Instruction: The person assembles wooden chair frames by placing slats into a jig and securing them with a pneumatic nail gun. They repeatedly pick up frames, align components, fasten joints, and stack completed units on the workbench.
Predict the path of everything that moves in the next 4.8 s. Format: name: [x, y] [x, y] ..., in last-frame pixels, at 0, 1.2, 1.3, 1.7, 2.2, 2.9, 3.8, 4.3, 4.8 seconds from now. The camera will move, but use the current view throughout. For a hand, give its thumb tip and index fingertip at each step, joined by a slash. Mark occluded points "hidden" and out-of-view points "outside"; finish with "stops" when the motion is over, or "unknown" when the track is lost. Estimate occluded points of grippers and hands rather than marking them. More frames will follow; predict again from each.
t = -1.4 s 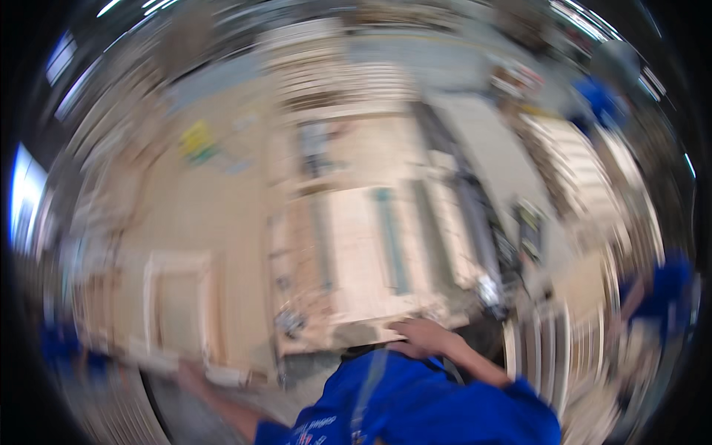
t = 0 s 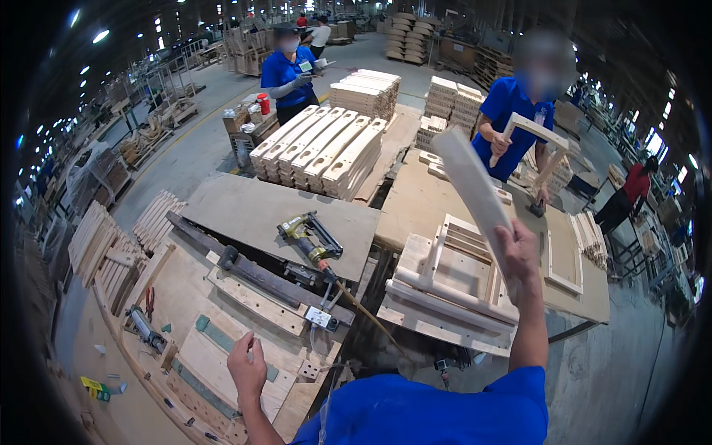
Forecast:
wooden chair frame with curved top rail: [489, 217] [229, 300] [226, 294] [234, 282] [221, 287] [211, 298] [218, 333] [217, 376] [217, 376]
left hand: [256, 344]/[251, 334] [278, 370]/[278, 348] [277, 368]/[276, 346] [274, 369]/[275, 340] [266, 371]/[266, 345] [261, 378]/[260, 357] [262, 365]/[255, 358] [256, 402]/[245, 400] [257, 402]/[247, 401]
right hand: [494, 228]/[494, 227] [285, 280]/[269, 272] [283, 275]/[267, 269] [280, 261]/[264, 260] [261, 262]/[248, 265] [234, 274]/[229, 280] [245, 316]/[243, 293] [229, 355]/[225, 335] [253, 375]/[237, 356]

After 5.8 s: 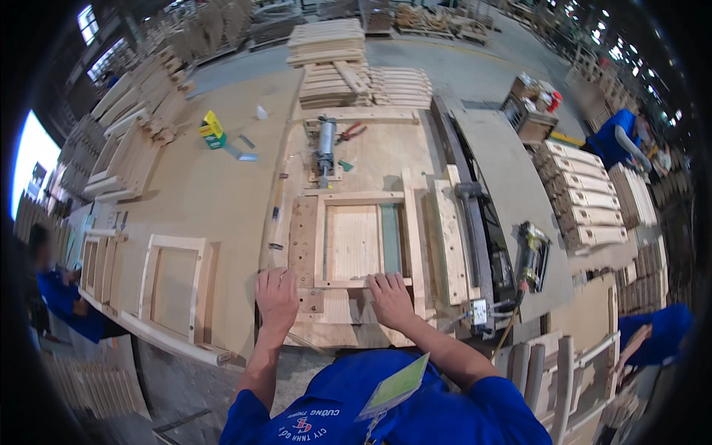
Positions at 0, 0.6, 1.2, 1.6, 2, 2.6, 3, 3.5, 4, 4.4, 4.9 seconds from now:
dark rubber mallet: [474, 214] [474, 214] [449, 216] [450, 216] [512, 290] [436, 292] [548, 155] [419, 141] [392, 180] [338, 175] [417, 210]
left hand: [296, 282]/[295, 274] [377, 266]/[375, 267] [376, 265]/[374, 264] [378, 265]/[376, 264] [379, 266]/[377, 264] [380, 265]/[379, 262] [380, 265]/[378, 262] [380, 271]/[376, 268] [384, 270]/[380, 266] stops
right hand: [374, 301]/[370, 276] [481, 311]/[499, 292] [451, 258]/[462, 247] [449, 239]/[450, 242] [475, 321]/[461, 315] [446, 327]/[431, 331] [544, 184]/[501, 194] [429, 176]/[419, 202] [399, 206]/[393, 230] [350, 205]/[357, 217] [430, 243]/[424, 268]

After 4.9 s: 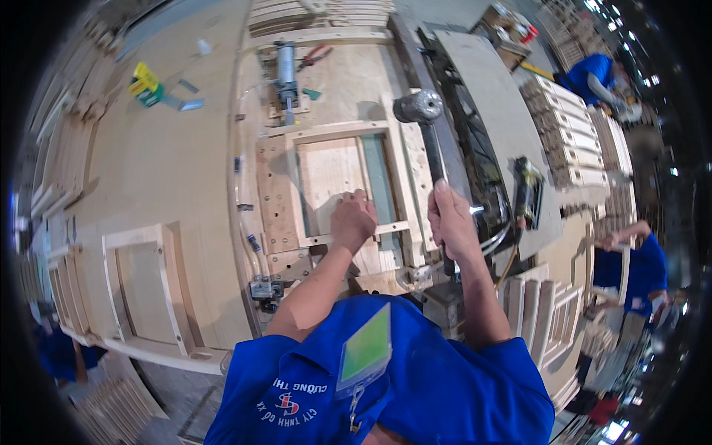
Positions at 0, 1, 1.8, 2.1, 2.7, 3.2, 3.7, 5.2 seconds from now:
dark rubber mallet: [432, 145] [471, 260] [458, 149] [444, 147] [436, 139] stops
yellow-green pneumatic nail gun: [527, 191] [527, 191] [527, 191] [527, 191] [532, 194] [457, 247] [435, 246] [419, 137]
left hand: [372, 204]/[363, 198] [368, 204]/[357, 213] [397, 211]/[382, 217] [396, 212]/[383, 220] [388, 215]/[377, 220] [427, 256]/[427, 261] [425, 259]/[423, 265] [408, 162]/[405, 167]
right hand: [441, 182]/[432, 211] [451, 291]/[439, 289] [461, 168]/[463, 176] [437, 173]/[445, 172] [525, 194]/[536, 189] [452, 251]/[450, 247] [424, 248]/[425, 247] [405, 135]/[410, 139]

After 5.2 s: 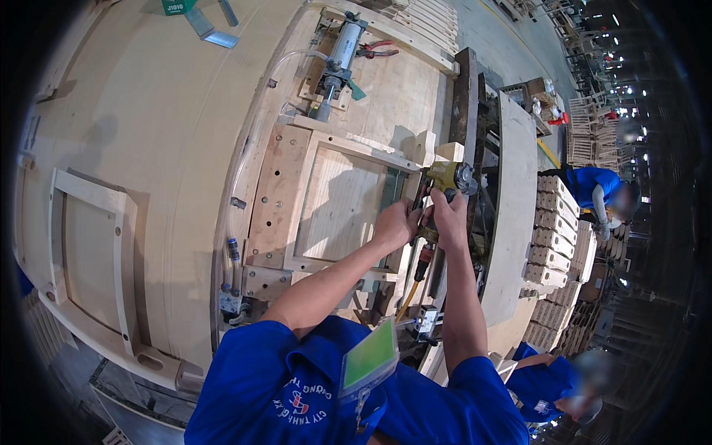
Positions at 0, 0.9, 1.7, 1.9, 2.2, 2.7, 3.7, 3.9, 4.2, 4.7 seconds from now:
yellow-green pneumatic nail gun: [443, 195] [366, 151] [358, 209] [398, 216] [472, 265] [497, 310] [506, 275] [506, 291] [511, 321] [512, 378]
strip of metal nails: [228, 11] [228, 11] [228, 11] [228, 11] [228, 11] [228, 11] [240, 9] [243, 8] [248, 7] [479, 182]
left hand: [418, 211]/[411, 211] [372, 170]/[370, 171] [371, 227]/[365, 221] [381, 250]/[369, 230] [426, 290]/[420, 246] [451, 302]/[438, 284] [244, 10]/[223, 14] [230, 5]/[216, 5] [261, 6]/[245, 11] [469, 181]/[461, 179]
right hand: [432, 188]/[433, 191] [370, 166]/[375, 156] [364, 225]/[362, 214] [400, 215]/[392, 207] [473, 265]/[468, 242] [500, 306]/[497, 288] [507, 263]/[504, 259] [504, 280]/[502, 275] [502, 303]/[499, 298] [505, 366]/[505, 351]

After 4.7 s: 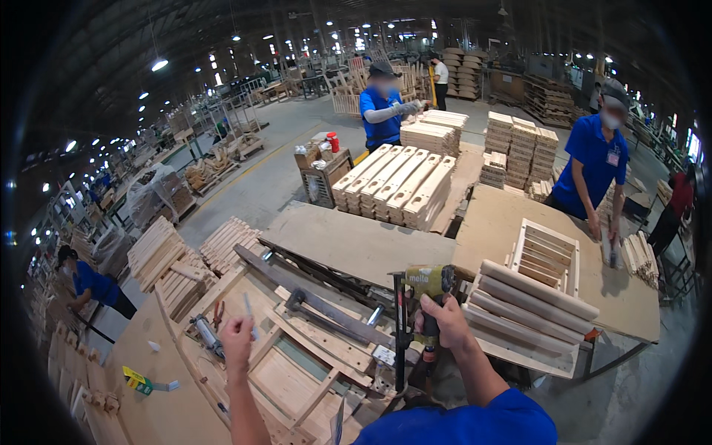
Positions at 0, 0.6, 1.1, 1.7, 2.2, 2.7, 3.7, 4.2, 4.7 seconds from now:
yellow-green pneumatic nail gun: [423, 300] [477, 285] [479, 290] [478, 293] [450, 302] [410, 317] [260, 343] stops
strip of metal nails: [249, 314] [434, 295] [465, 294] hidden hidden hidden hidden hidden hidden
left hand: [247, 320]/[248, 323] [431, 305]/[426, 306] [464, 307]/[457, 308] [474, 326]/[454, 280] [438, 328]/[421, 269] [389, 300]/[391, 284] [270, 346]/[279, 344] [267, 346]/[271, 341] [268, 346]/[271, 340]
right hand: [421, 300]/[412, 296] [499, 276]/[473, 267] [501, 282]/[475, 272] [495, 282]/[472, 281] [462, 282]/[441, 281] [423, 299]/[401, 302] [258, 352]/[258, 341] [254, 353]/[251, 349] [255, 352]/[249, 350]

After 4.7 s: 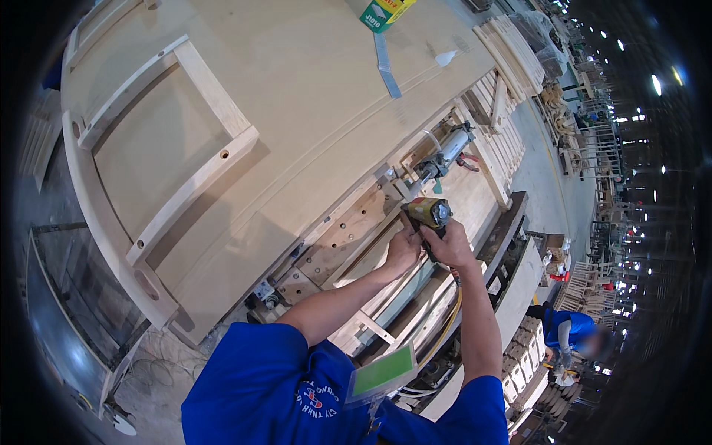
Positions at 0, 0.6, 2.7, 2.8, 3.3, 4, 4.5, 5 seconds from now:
yellow-green pneumatic nail gun: [427, 220] [430, 227] [487, 376] [489, 398] [456, 423] [458, 378] stops
left hand: [420, 232]/[425, 232] [417, 239]/[422, 239] [379, 316]/[380, 308] [379, 323]/[380, 314] [382, 341]/[385, 335] [336, 292]/[338, 283] [298, 269]/[296, 260] [280, 266]/[276, 261]
right hand: [424, 229]/[425, 216] [424, 238]/[425, 227] [498, 377]/[488, 367] [495, 402]/[486, 394] [454, 422]/[460, 422] [465, 383]/[473, 387] [448, 399]/[441, 405] [447, 402]/[442, 403]

